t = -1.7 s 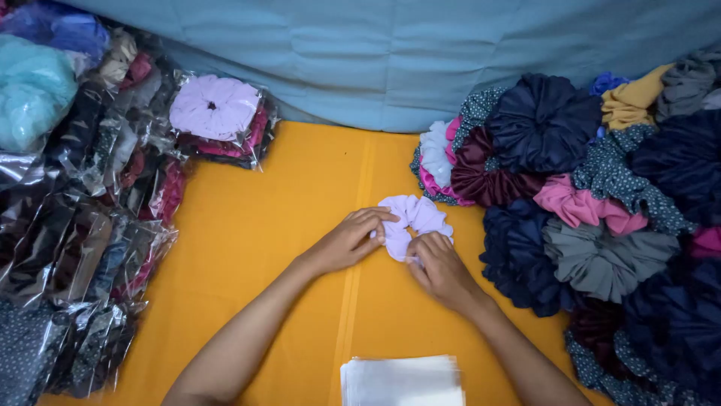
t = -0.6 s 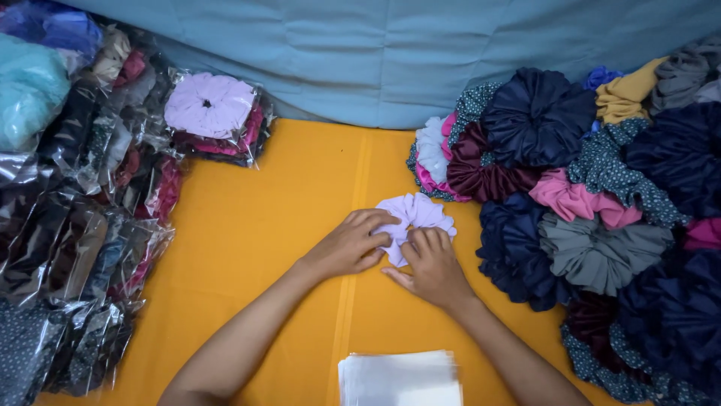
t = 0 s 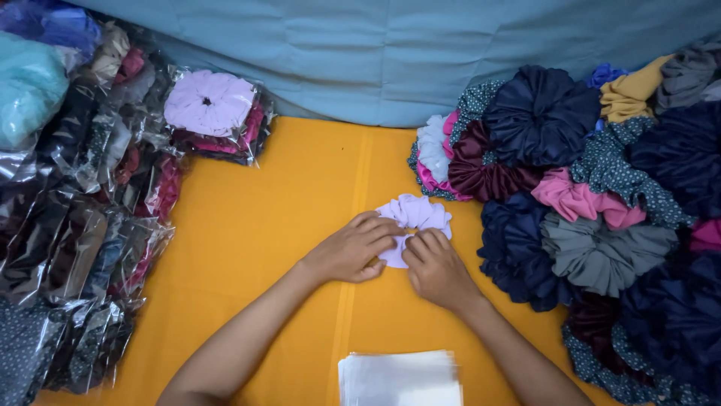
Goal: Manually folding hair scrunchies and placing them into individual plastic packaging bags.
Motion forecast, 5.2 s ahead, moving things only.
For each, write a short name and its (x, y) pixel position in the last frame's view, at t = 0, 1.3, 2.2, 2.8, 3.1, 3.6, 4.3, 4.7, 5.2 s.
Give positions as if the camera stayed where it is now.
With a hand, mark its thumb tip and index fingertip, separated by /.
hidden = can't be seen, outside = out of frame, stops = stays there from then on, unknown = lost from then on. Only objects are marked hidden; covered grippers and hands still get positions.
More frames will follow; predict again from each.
left hand: (386, 263)/(389, 250) (388, 251)/(388, 249) (385, 248)/(388, 239) (387, 254)/(385, 243) (386, 250)/(385, 244) (391, 259)/(396, 242) (391, 264)/(393, 260) (383, 246)/(389, 244) (383, 250)/(394, 236)

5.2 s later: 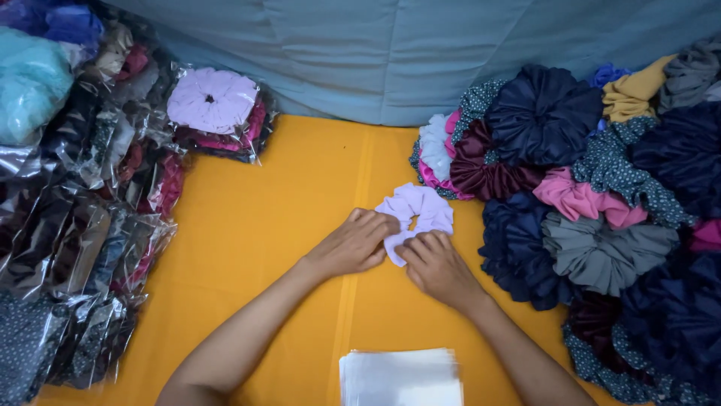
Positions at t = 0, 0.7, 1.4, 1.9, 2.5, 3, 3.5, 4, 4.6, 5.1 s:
right hand: (409, 261)/(402, 256) (416, 250)/(419, 249) (398, 265)/(401, 251) (414, 260)/(420, 251) (407, 258)/(417, 246) (406, 259)/(409, 246) (416, 263)/(416, 263) (424, 255)/(424, 250) (419, 254)/(419, 250) (406, 256)/(407, 251)

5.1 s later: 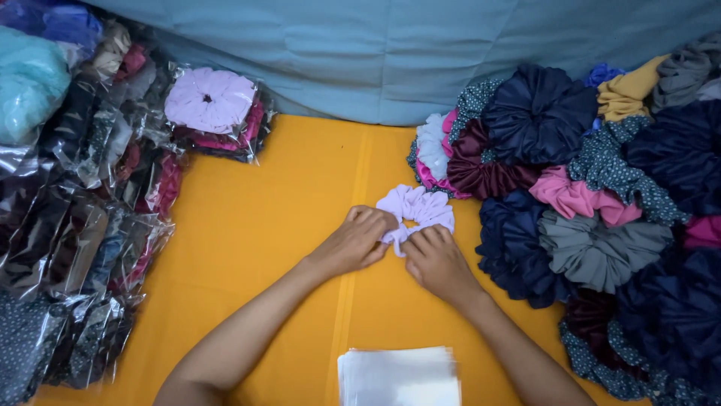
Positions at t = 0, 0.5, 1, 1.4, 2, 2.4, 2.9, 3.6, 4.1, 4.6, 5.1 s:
left hand: (390, 245)/(390, 233) (386, 248)/(398, 238) (392, 242)/(387, 238) (386, 241)/(390, 238) (387, 251)/(397, 240) (379, 239)/(393, 225) (382, 243)/(392, 246) (387, 259)/(392, 245) (384, 256)/(399, 261) (383, 236)/(391, 233) (403, 256)/(400, 234)
right hand: (405, 255)/(406, 249) (398, 258)/(400, 242) (414, 253)/(416, 245) (418, 249)/(412, 247) (398, 259)/(402, 250) (406, 258)/(397, 246) (408, 256)/(415, 246) (425, 254)/(407, 242) (418, 259)/(415, 254) (415, 258)/(413, 249) (438, 242)/(418, 237)

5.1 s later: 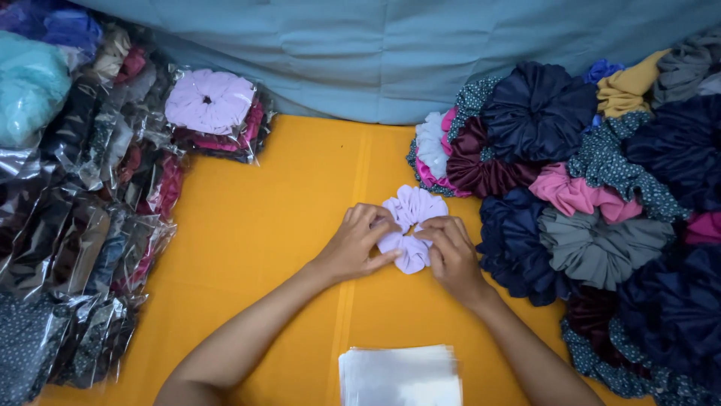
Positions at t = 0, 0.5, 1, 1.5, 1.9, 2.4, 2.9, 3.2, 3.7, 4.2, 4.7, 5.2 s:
lavender fabric scrunchie: (411, 228) (410, 227) (411, 227) (411, 227) (411, 227) (411, 227) (410, 229) (410, 229) (432, 261) (451, 282) (450, 275) (397, 278)
clear plastic packaging bag: hidden hidden hidden hidden hidden hidden (400, 381) (389, 314) (376, 243) (377, 230) (375, 227) (375, 219)
left hand: (401, 255)/(397, 233) (400, 256)/(398, 232) (389, 355)/(398, 321) (376, 351)/(384, 341) (376, 352)/(383, 343) (381, 354)/(388, 341) (383, 351)/(401, 375) (367, 292)/(388, 300) (350, 205)/(371, 206) (360, 202)/(370, 194) (381, 262)/(389, 237) (378, 253)/(375, 247)
right hand: (436, 240)/(416, 235) (419, 247)/(396, 218) (428, 319)/(429, 323) (427, 352)/(435, 348) (428, 348)/(432, 350) (426, 349)/(435, 349) (415, 237)/(379, 238) (413, 226)/(381, 233) (432, 259)/(418, 247) (455, 278)/(435, 261) (458, 268)/(445, 245) (402, 270)/(388, 253)

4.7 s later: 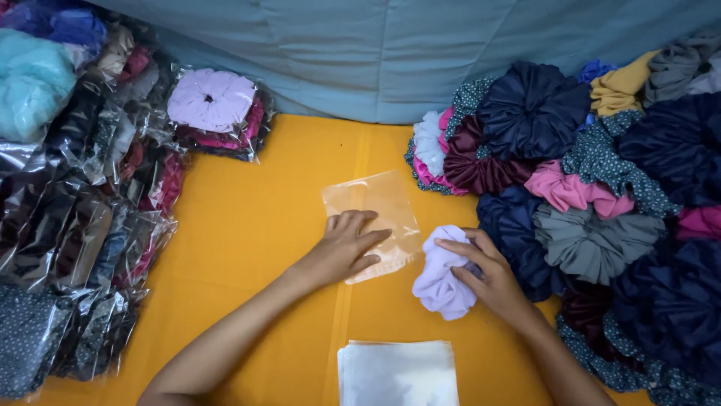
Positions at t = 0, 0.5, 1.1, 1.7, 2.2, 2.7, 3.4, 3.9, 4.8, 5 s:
lavender fabric scrunchie: (446, 273) (394, 276) (392, 281) (391, 281) (393, 273) (396, 249) (391, 230) (395, 232) (386, 225) (392, 228)
clear plastic packaging bag: (372, 226) (371, 218) (372, 214) (374, 216) (379, 214) (375, 209) (381, 210) (381, 209) (379, 212) (382, 215)
left hand: (377, 260)/(385, 236) (374, 251)/(372, 246) (375, 244)/(379, 249) (379, 249)/(390, 240) (386, 259)/(401, 235) (376, 250)/(401, 231) (370, 237)/(362, 227) (369, 238)/(360, 220) (361, 237)/(362, 218) (364, 242)/(367, 225)
right hand: (453, 266)/(441, 243) (399, 268)/(384, 251) (395, 275)/(380, 258) (393, 275)/(379, 261) (394, 265)/(391, 247) (403, 238)/(409, 207) (401, 215)/(416, 203) (394, 255)/(384, 233) (384, 247)/(374, 219) (388, 255)/(378, 225)

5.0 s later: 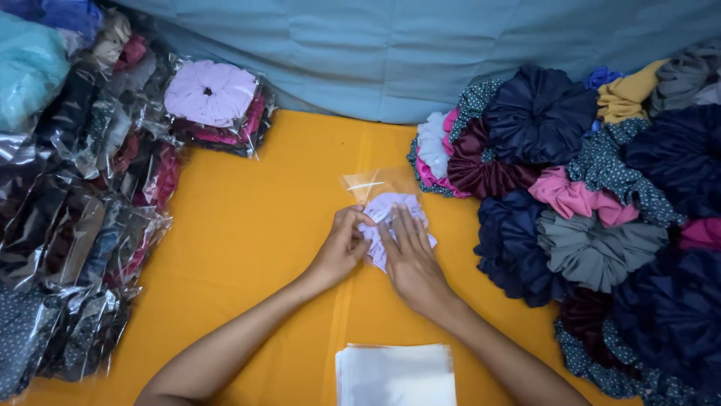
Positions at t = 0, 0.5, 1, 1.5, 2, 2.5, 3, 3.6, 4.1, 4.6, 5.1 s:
lavender fabric scrunchie: (394, 229) (389, 219) (387, 219) (384, 215) (379, 223) (377, 222) (374, 210) (386, 214) (385, 214) (391, 212) (393, 212)
left hand: (366, 242)/(369, 225) (370, 250)/(368, 230) (387, 303)/(388, 270) (391, 302)/(386, 270) (391, 303)/(386, 269) (390, 305)/(383, 270) (389, 308)/(388, 276) (391, 319)/(397, 282) (395, 296)/(384, 300) (393, 199)/(408, 197) (386, 198)/(406, 197)
right hand: (390, 256)/(381, 225) (378, 243)/(373, 213) (380, 241)/(373, 212) (372, 236)/(370, 203) (369, 238)/(374, 204) (367, 242)/(355, 222) (356, 223)/(351, 193) (365, 226)/(361, 196) (363, 227)/(359, 196) (358, 228)/(361, 211) (365, 250)/(361, 225)

